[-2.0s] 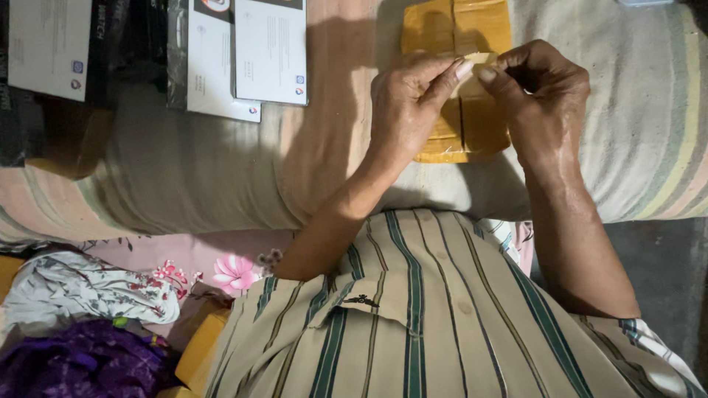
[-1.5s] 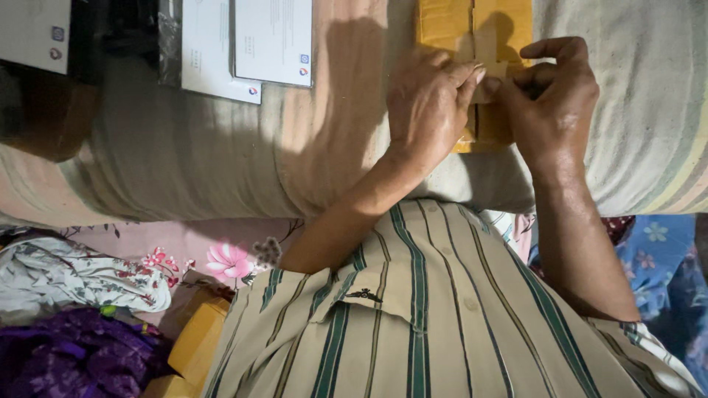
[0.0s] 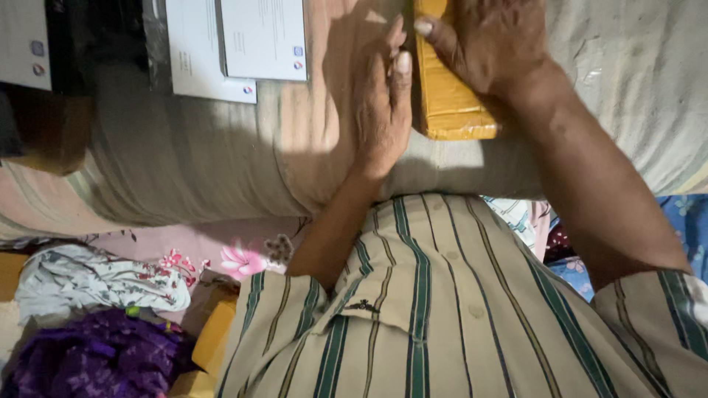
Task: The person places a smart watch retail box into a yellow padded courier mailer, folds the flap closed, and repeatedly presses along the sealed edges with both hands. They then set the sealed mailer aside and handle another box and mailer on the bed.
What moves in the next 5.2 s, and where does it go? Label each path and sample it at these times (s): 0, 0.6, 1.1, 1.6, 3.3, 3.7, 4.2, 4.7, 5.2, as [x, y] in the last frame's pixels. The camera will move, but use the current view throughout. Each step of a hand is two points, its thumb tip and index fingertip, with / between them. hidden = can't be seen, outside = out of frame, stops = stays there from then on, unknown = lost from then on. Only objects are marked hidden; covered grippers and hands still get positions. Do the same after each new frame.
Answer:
yellow taped mailer box: [462, 55] [476, 50] [472, 60] [476, 59] [463, 20] [452, 40] [457, 37] [451, 34] [456, 42]
left hand: [403, 61]/[396, 25] [427, 2]/outside [335, 117]/[319, 84] [415, 33]/outside outside [399, 14]/outside outside [417, 27]/outside [405, 115]/[406, 38]
right hand: [416, 41]/outside [504, 156]/[544, 105] [325, 79]/[350, 8] [508, 44]/outside outside [489, 9]/outside [515, 4]/outside outside [448, 104]/[478, 16]

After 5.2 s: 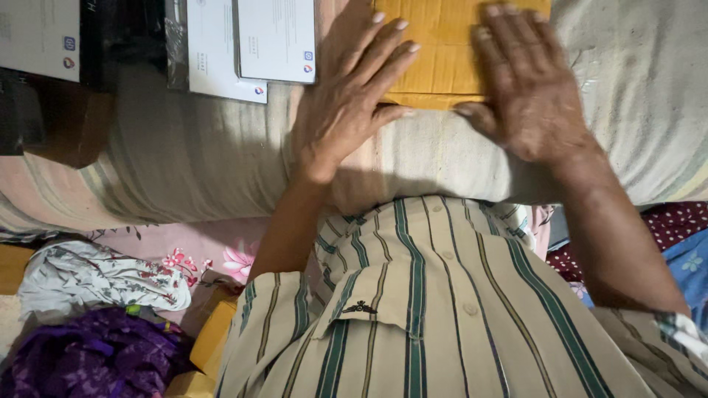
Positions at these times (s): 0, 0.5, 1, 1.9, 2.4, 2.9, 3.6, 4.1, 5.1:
left hand: [410, 119]/[412, 46] [395, 93]/[396, 44] outside [416, 110]/[413, 7] [431, 13]/outside [438, 24]/outside [441, 3]/outside outside [419, 13]/outside
right hand: [451, 108]/[480, 26] [494, 93]/[517, 30] [439, 21]/outside [460, 111]/outside [479, 27]/outside [466, 38]/outside [463, 26]/outside [485, 17]/outside [492, 20]/outside

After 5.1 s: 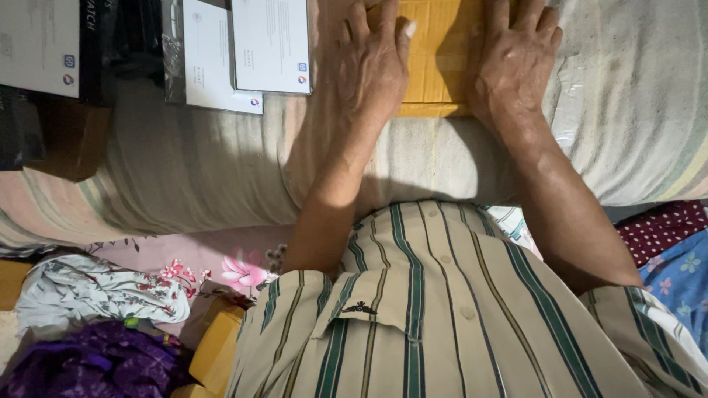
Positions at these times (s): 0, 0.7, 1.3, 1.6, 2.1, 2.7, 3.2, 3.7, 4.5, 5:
yellow taped mailer box: [448, 55] [447, 55] [454, 19] [445, 108] [438, 107] [451, 84] [451, 87] [454, 46] [448, 111] [443, 60]
strip of clear tape: hidden hidden hidden [443, 104] [436, 104] [447, 86] [448, 90] [452, 49] hidden hidden
left hand: [408, 25]/outside [423, 40]/outside outside [406, 122]/[405, 106] [383, 95]/[371, 52] [418, 52]/[403, 16] [434, 73]/[383, 22] [445, 47]/outside [399, 126]/[375, 88] [405, 41]/outside
right hand: [478, 30]/outside [461, 36]/outside outside [480, 112]/[486, 69] [447, 100]/[465, 44] [481, 36]/[502, 9] [459, 55]/[508, 4] [468, 15]/outside [492, 123]/[503, 84] [426, 48]/outside

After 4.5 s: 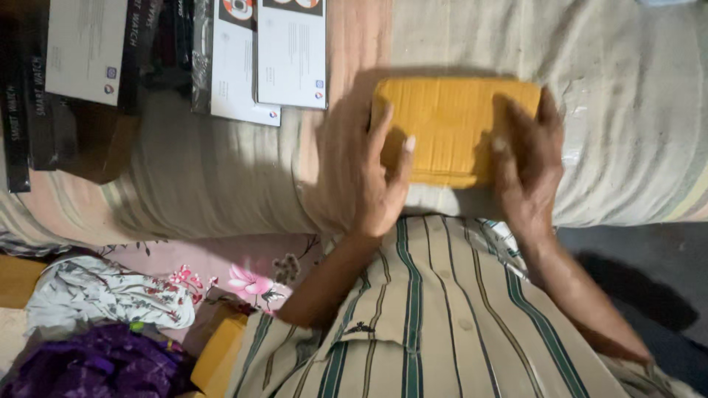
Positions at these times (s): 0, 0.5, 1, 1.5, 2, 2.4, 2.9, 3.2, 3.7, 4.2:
yellow taped mailer box: [456, 130] [452, 83] [452, 81] [451, 86] [454, 93] [457, 91] stops
left hand: [408, 144]/[387, 107] [416, 64]/[409, 19] [430, 47]/[427, 34] [428, 40]/[432, 23] [440, 159]/[442, 49] [425, 157]/[416, 76] [429, 95]/[406, 50] [405, 65]/[404, 26] [420, 73]/[396, 35] [399, 60]/[393, 30]
right hand: [498, 143]/[509, 107] [436, 71]/[457, 20] [435, 57]/[450, 33] [446, 45]/[454, 31] [424, 143]/[447, 59] [455, 155]/[474, 79] [458, 96]/[484, 45] [494, 72]/[510, 28] [489, 78]/[507, 34] [506, 73]/[549, 32]

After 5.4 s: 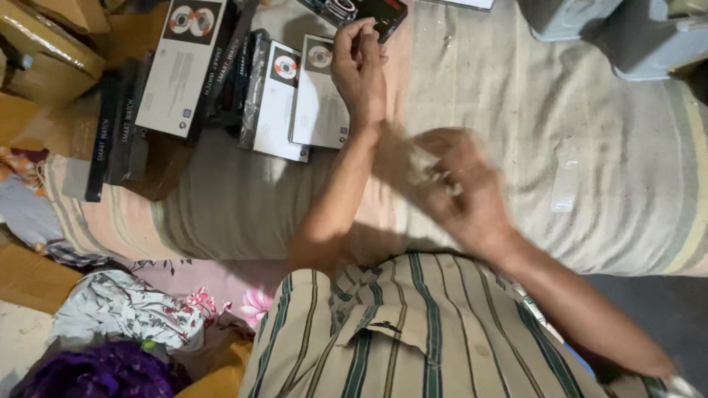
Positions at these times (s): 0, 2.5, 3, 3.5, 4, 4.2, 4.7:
yellow mailer box with white interior: hidden outside [420, 52] [467, 86] [481, 97] [492, 102] [476, 119]
left hand: [374, 34]/[379, 27] outside [412, 134]/[400, 114] [469, 127]/[431, 77] [459, 88]/[445, 75] [445, 116]/[441, 100] [431, 152]/[417, 115]
right hand: [435, 174]/[423, 154] [460, 157]/[463, 152] [494, 150]/[514, 115] [511, 166]/[530, 135] [480, 156]/[520, 116] [476, 155]/[536, 109] [520, 129]/[534, 102]

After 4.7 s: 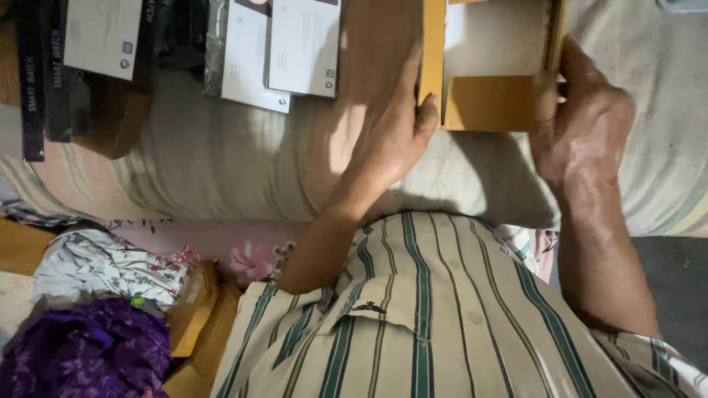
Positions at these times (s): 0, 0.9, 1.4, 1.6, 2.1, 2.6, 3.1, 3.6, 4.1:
yellow mailer box with white interior: [492, 57] [448, 102] [471, 101] [456, 98] [479, 94] [470, 105] [469, 102] [472, 112] [486, 114]
smart watch retail box: [304, 33] [304, 33] [304, 33] [304, 33] [304, 33] [304, 33] [326, 27] [344, 44] [484, 75]
left hand: [435, 99]/[422, 52] [354, 50]/[308, 14] [405, 97]/[381, 107] [396, 116]/[394, 122] [426, 127]/[426, 99] [373, 70]/[359, 42] [347, 47]/[283, 24] [372, 79]/[364, 56] [431, 124]/[437, 62]
right hand: [545, 71]/[565, 36] [512, 61]/[528, 47] [541, 70]/[579, 64] [510, 113]/[520, 88] [464, 133]/[484, 103] [491, 141]/[488, 56] [499, 137]/[488, 62] [493, 137]/[489, 61] [498, 152]/[495, 96]

